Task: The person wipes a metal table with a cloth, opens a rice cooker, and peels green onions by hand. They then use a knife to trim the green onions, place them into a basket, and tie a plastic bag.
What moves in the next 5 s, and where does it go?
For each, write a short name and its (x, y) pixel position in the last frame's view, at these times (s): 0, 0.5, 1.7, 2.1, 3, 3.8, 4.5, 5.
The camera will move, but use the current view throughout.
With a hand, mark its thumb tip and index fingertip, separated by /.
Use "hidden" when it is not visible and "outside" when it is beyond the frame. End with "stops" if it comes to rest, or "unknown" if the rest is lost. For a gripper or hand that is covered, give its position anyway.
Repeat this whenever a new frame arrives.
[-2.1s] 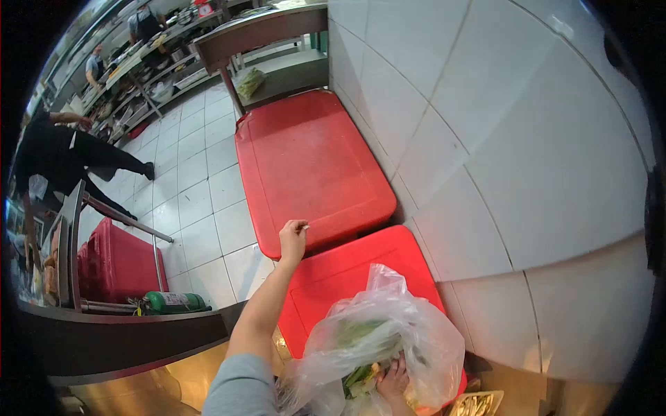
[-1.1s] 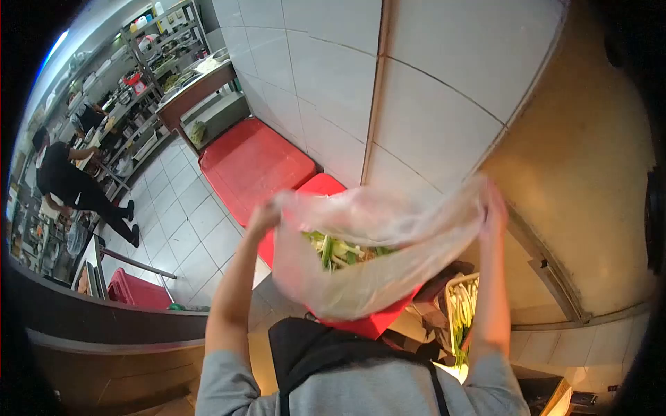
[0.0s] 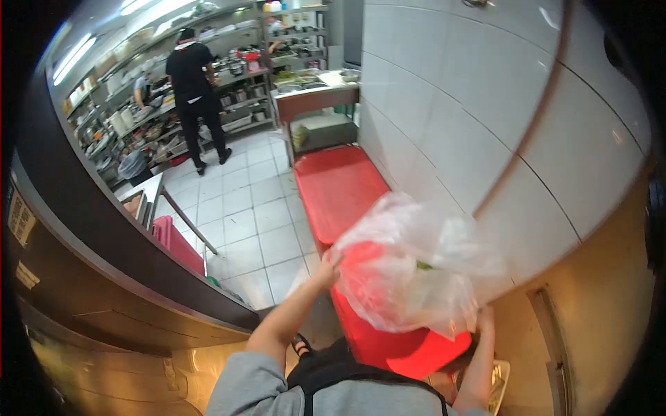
large clear plastic bag of vegetable scraps: (411, 270) (387, 258) stops
small plastic bag of pale green vegetables: (301, 136) (301, 136) (301, 136) (301, 136) (291, 141) (231, 127) (286, 132) (286, 129)
left hand: (334, 273)/(344, 253) (241, 293)/(241, 285) (217, 220)/(217, 220) (237, 162)/(238, 164) (278, 129)/(273, 136) (241, 116)/(243, 119) (278, 128)/(279, 131) (300, 131)/(303, 131)
right hand: (476, 312)/(480, 307) (426, 209)/(431, 200) (278, 136)/(281, 134) (294, 86)/(294, 85) (294, 92)/(296, 92) stops

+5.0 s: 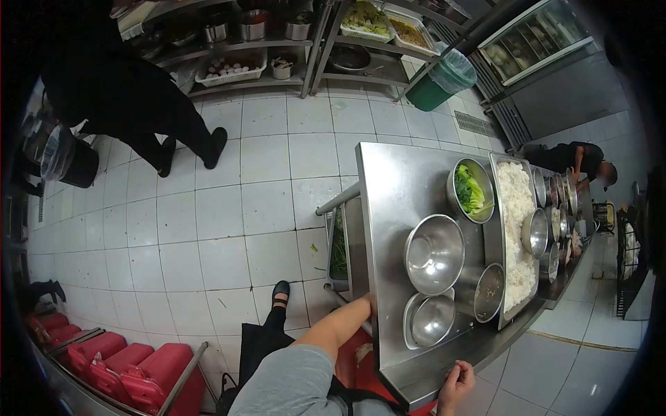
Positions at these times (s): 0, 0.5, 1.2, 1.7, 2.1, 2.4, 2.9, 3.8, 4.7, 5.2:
left hand: (391, 309)/(395, 300) (335, 299)/(332, 289) (220, 386)/(221, 384) (149, 371)/(150, 364) (110, 351)/(112, 347) (102, 366)/(105, 362) (56, 346)/(59, 344) unknown
right hand: (458, 366)/(456, 365) (458, 371)/(459, 365) outside (146, 351)/(146, 345) (121, 269)/(124, 268) (79, 238)/(81, 237) (64, 292)/(67, 291) (34, 287)/(35, 287) unknown

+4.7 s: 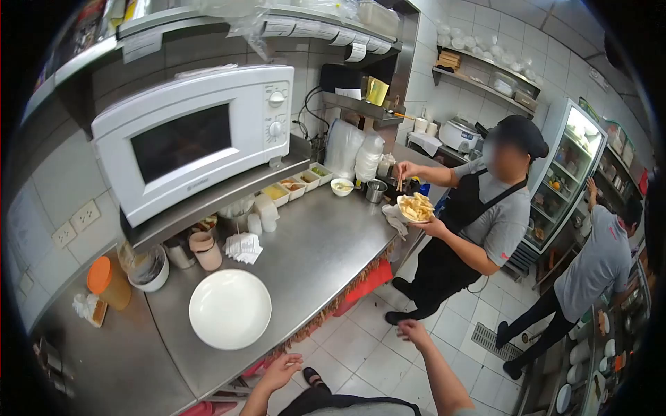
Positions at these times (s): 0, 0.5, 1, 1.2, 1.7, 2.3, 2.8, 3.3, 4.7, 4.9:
empty clear zip bag with blue strip: (343, 149) (343, 149) (343, 149) (343, 149) (342, 143) (298, 209) (269, 384) outside hidden hidden
left hand: (299, 364)/(301, 356) (312, 284)/(314, 277) (287, 267)/(282, 266) (295, 259)/(290, 260) (299, 265)/(296, 264) (286, 256)/(277, 241) outside outside unknown
right hand: (400, 326)/(398, 326) (360, 209)/(362, 219) (358, 136)/(365, 134) (361, 129)/(366, 131) (349, 114)/(348, 115) (326, 146)/(313, 137) (247, 325)/(237, 358) outside unknown

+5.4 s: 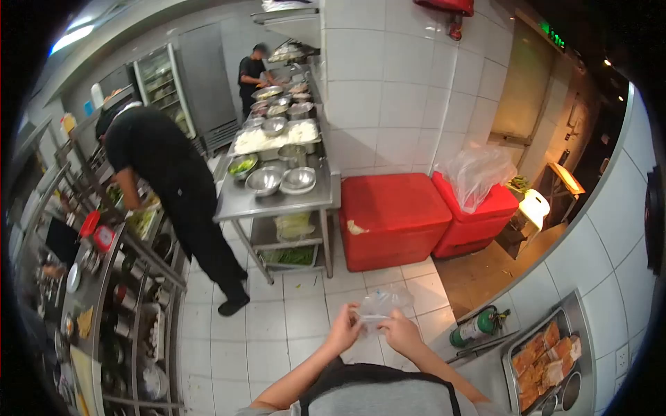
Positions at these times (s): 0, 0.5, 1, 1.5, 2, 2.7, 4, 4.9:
empty clear zip bag with blue strip: (382, 307) (437, 274) (445, 232) (476, 133) (500, 130) (477, 190) (510, 170) (497, 196)
left hand: (363, 324)/(361, 311) (414, 277)/(420, 273) (423, 232)/(425, 225) (478, 141)/(476, 129) (507, 146)/(505, 141) (478, 187)/(476, 189) (514, 174)/(512, 171) (508, 199)/(503, 198)
right hand: (386, 333)/(382, 330) (455, 286)/(459, 276) (467, 237)/(464, 233) (491, 262)/(492, 264) (520, 238)/(519, 237) (522, 224)/(521, 225) (525, 195)/(524, 197) (513, 187)/(514, 186)

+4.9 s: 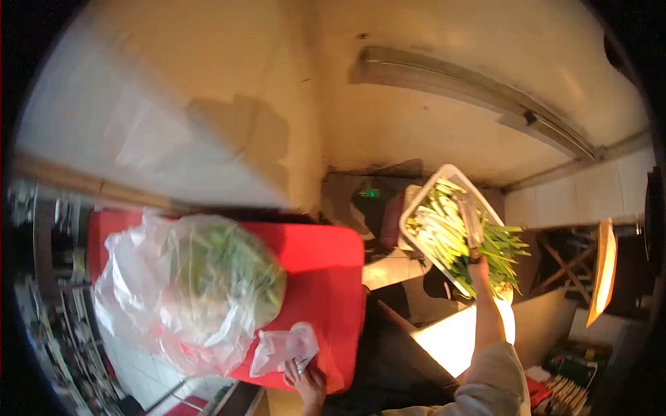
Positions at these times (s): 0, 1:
cleaver with wooden handle: (471, 231) (326, 266)
right hand: (471, 261)/(476, 259) (421, 242)/(433, 213)

